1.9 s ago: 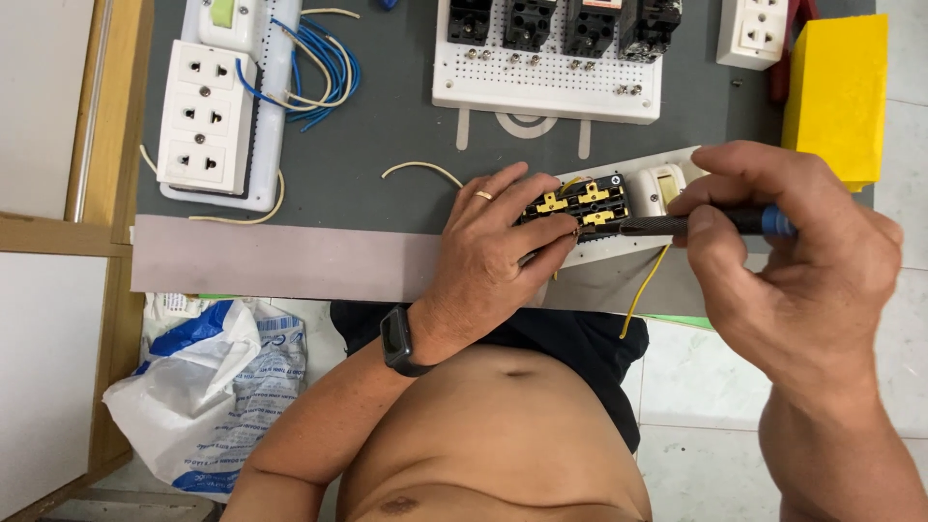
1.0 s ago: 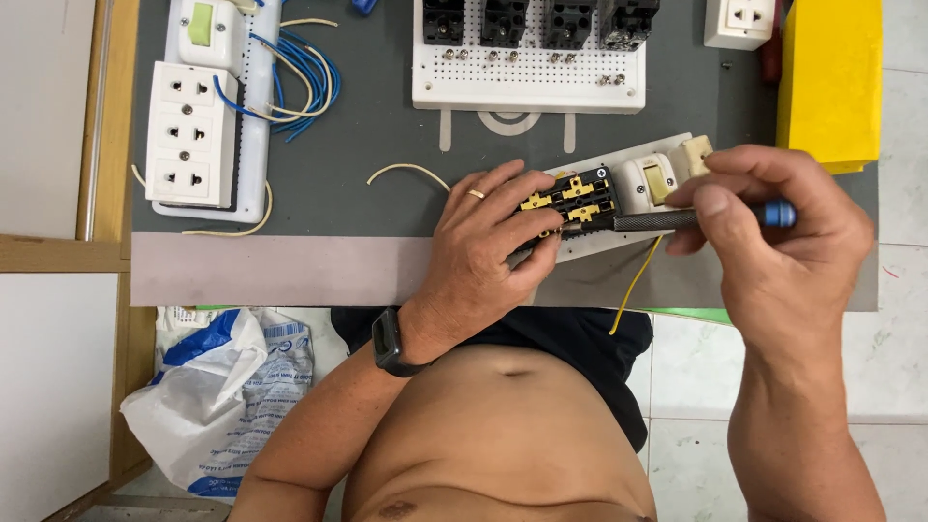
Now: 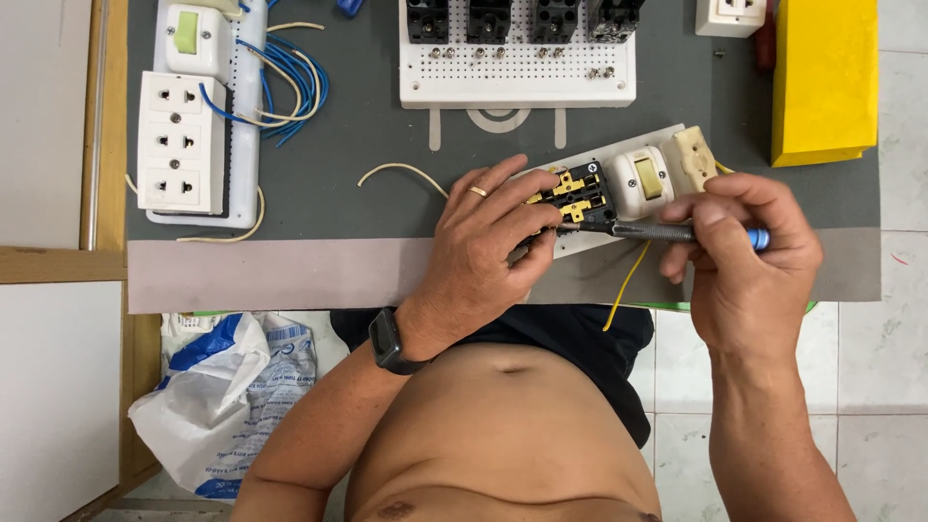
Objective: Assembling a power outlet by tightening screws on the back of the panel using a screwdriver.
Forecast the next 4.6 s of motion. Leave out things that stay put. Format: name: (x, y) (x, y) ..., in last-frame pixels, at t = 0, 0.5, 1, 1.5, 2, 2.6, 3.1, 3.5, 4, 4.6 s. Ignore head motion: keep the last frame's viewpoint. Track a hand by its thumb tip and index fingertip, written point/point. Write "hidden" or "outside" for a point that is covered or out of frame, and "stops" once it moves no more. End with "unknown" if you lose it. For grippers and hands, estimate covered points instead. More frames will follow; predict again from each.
black screwdriver with blue cap: (668, 232) (669, 228) (661, 237) (660, 238) (850, 93) (827, 39) (812, 149) (801, 233) (695, 155) (634, 145)
small terminal screw: hidden (564, 224) (564, 222) (565, 219) (727, 55) (764, 30) (761, 66) stops
left hand: (544, 231)/(552, 224) (548, 231)/(556, 221) (548, 231)/(551, 221) (548, 234)/(546, 223) (554, 240)/(560, 199) (551, 239)/(557, 202) (538, 267)/(533, 176) (533, 252)/(529, 176) (529, 257)/(526, 182) (527, 257)/(524, 180)
right hand: (705, 213)/(720, 180) (708, 226)/(725, 186) (696, 219)/(707, 199) (697, 227)/(713, 200) (898, 78)/(919, 55) (862, 11)/outside unknown

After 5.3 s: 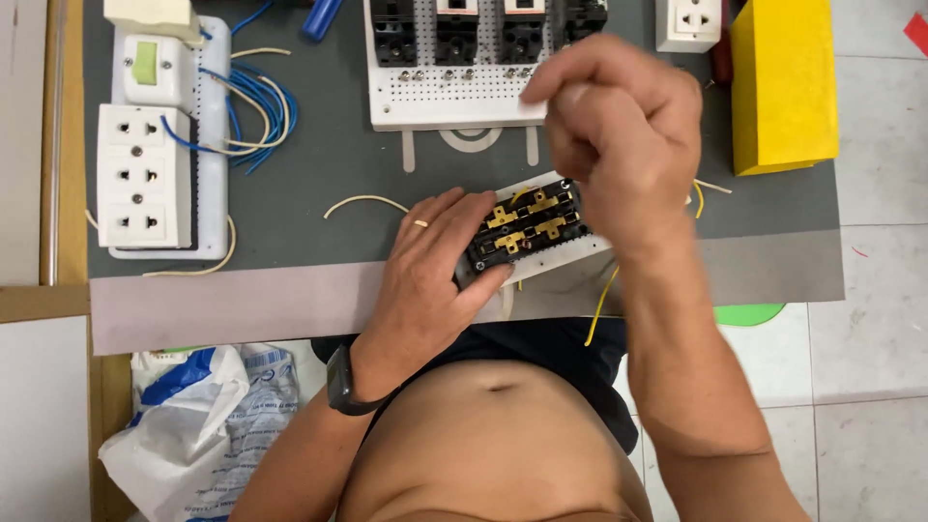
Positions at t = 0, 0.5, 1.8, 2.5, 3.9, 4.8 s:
black screwdriver with blue cap: hidden hidden (565, 177) (575, 162) (634, 121) (646, 154)
white panel with open black socket and switch: (570, 216) (568, 220) (553, 225) (554, 216) (562, 227) (566, 230)
left hand: (500, 272)/(491, 200) (499, 274)/(489, 202) (524, 456)/(532, 454) (504, 293)/(476, 193) (509, 302)/(486, 208) (506, 303)/(483, 213)
right hand: (591, 103)/(544, 96) (574, 116)/(537, 124) (602, 77)/(563, 51) (667, 14)/(615, 56) (724, 31)/(657, 71) (752, 50)/(672, 121)

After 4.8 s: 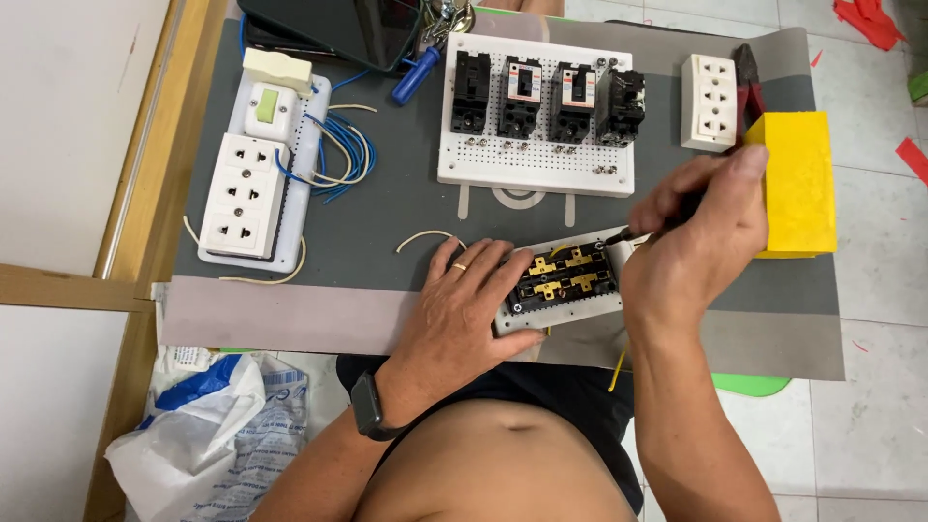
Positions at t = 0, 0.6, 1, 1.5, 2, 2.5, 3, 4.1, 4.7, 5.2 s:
black screwdriver with blue cap: (671, 216) (626, 226) (596, 233) (592, 234) (640, 184) (616, 187) (644, 190) (679, 226) (672, 227) (643, 220)
white panel with open black socket and switch: (597, 274) (598, 273) (594, 267) (590, 270) (589, 270) (588, 269) (588, 267) (613, 284) (613, 284) (606, 274)
silver mounting screw: (600, 245) (595, 245) (587, 239) (582, 239) (582, 240) (582, 242) (583, 239) (617, 249) (623, 254) (612, 242)
left hand: (533, 336)/(525, 253) (536, 338)/(525, 254) (536, 330)/(524, 249) (531, 332)/(518, 246) (531, 332)/(518, 248) (530, 332)/(519, 249) (531, 331)/(520, 248) (549, 94)/(542, 49) (544, 85)/(547, 11) (526, 344)/(521, 251)
right hand: (755, 149)/(693, 194) (678, 170)/(683, 240) (671, 140)/(673, 208) (660, 148)/(668, 212) (659, 136)/(653, 197) (669, 93)/(642, 153) (718, 103)/(669, 149) (727, 156)/(670, 233) (737, 171)/(678, 186) (662, 147)/(622, 146)

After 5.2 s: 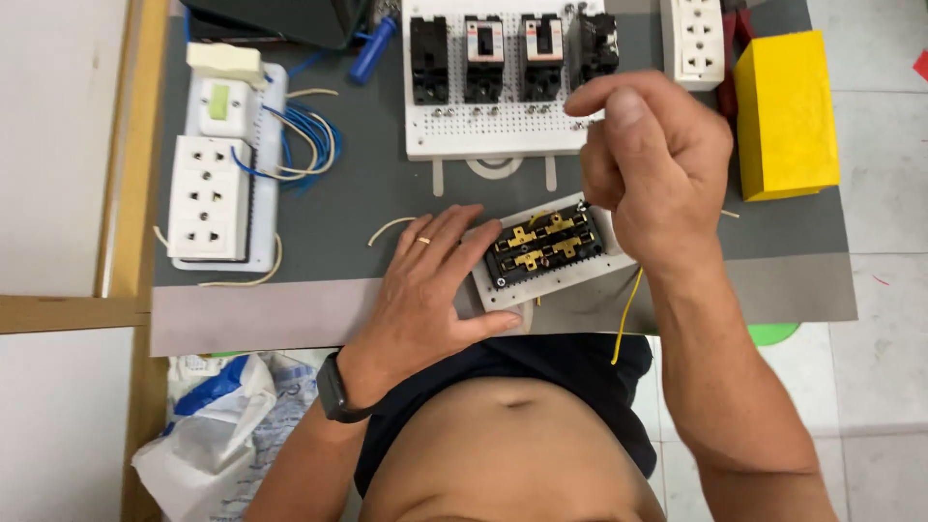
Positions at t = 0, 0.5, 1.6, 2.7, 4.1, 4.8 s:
black screwdriver with blue cap: (613, 180) (589, 176) (615, 184) (610, 179) (611, 190) (635, 190)
silver mounting screw: (581, 207) (559, 208) (570, 207) (552, 212) (571, 208) (581, 205)
left hand: (510, 320)/(494, 225) (494, 313)/(481, 220) (498, 313)/(489, 224) (495, 312)/(482, 228) (494, 313)/(484, 230) (538, 205)/(550, 171)
right hand: (625, 97)/(583, 100) (596, 168)/(569, 109) (628, 178)/(597, 114) (629, 177)/(592, 119) (605, 193)/(582, 137) (608, 188)/(607, 151)

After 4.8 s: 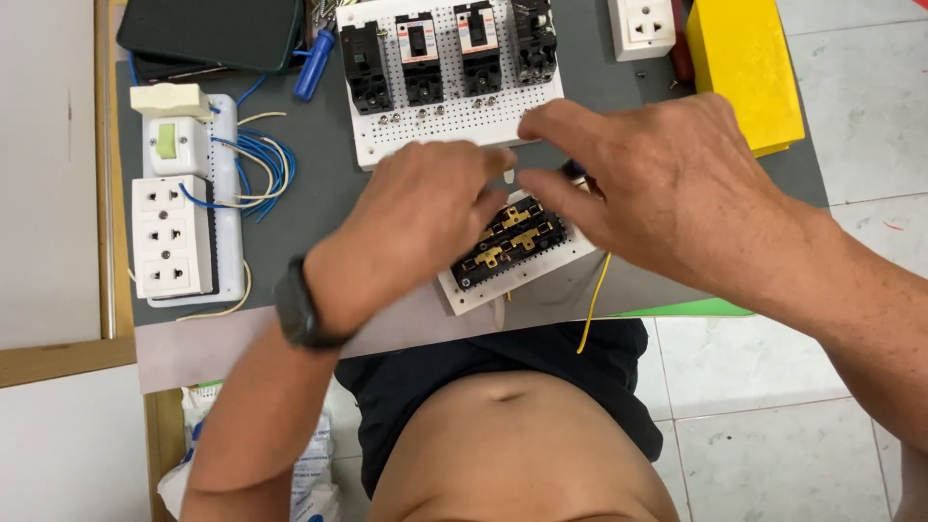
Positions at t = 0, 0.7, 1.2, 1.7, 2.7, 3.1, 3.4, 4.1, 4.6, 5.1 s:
black screwdriver with blue cap: (574, 171) (592, 155) (590, 153) (755, 125) (727, 201) (723, 213) (746, 199) (605, 238) (499, 247) (488, 272)
white panel with open black socket and switch: (545, 231) (545, 231) (545, 231) (545, 231) (545, 231) (545, 231) (545, 231) (552, 211) (574, 216) (576, 205)
silver mounting screw: (530, 193) (550, 186) (550, 188) (551, 189) hidden hidden hidden (604, 99) stops
left hand: (494, 200)/(503, 164) (524, 198)/(539, 193) (524, 193)/(519, 195) (527, 189)/(517, 194) (554, 199)/(529, 212) (597, 115)/(563, 127) (674, 45)/(664, 34) (499, 303)/(451, 218) (507, 306)/(454, 222) (510, 303)/(455, 220)
right hand: (547, 174)/(537, 137) (561, 151)/(550, 114) (578, 155)/(552, 107) (755, 122)/(771, 83) (766, 187)/(761, 181) (762, 203)/(761, 187) (753, 212)/(780, 191) (710, 188)/(692, 210) (506, 217)/(512, 267) (488, 257)/(494, 287)

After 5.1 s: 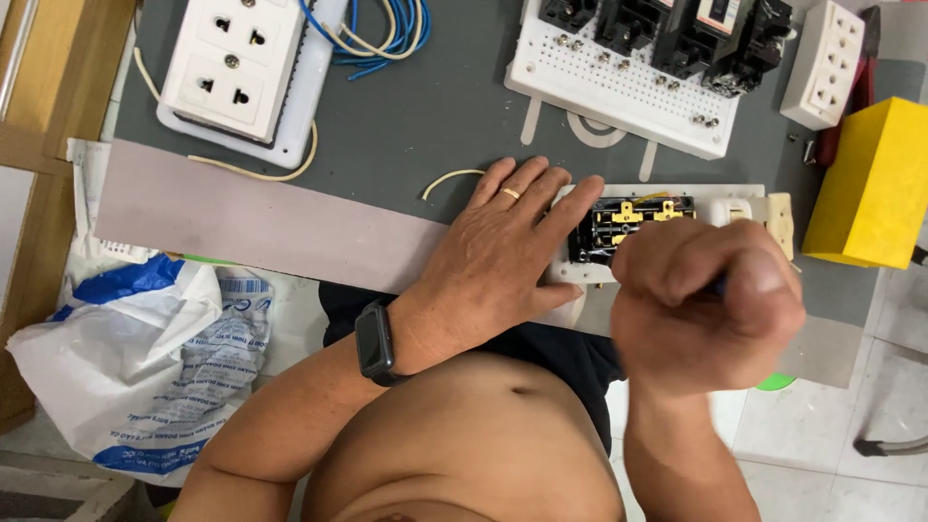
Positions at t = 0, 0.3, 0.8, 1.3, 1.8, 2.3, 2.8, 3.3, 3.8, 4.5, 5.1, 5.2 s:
black screwdriver with blue cap: (713, 284) (698, 244) (672, 250) (641, 254) (668, 262) (649, 248) (663, 249) (661, 255) (662, 258) (650, 275) (608, 253) (616, 258)
white panel with open black socket and switch: (671, 225) (668, 223) (676, 227) (673, 226) (677, 227) (676, 224) (677, 225) (674, 226) (676, 227) (673, 233) (632, 230) (633, 230)
right hand: (743, 272)/(699, 300) (777, 211)/(721, 198) (700, 193)/(701, 182) (667, 257)/(664, 230) (689, 270)/(689, 233) (676, 230)/(686, 204) (664, 231)/(694, 209) (675, 222)/(689, 221) (680, 235)/(688, 221) (665, 298)/(646, 249) (682, 185)/(662, 145) (722, 215)/(704, 191)

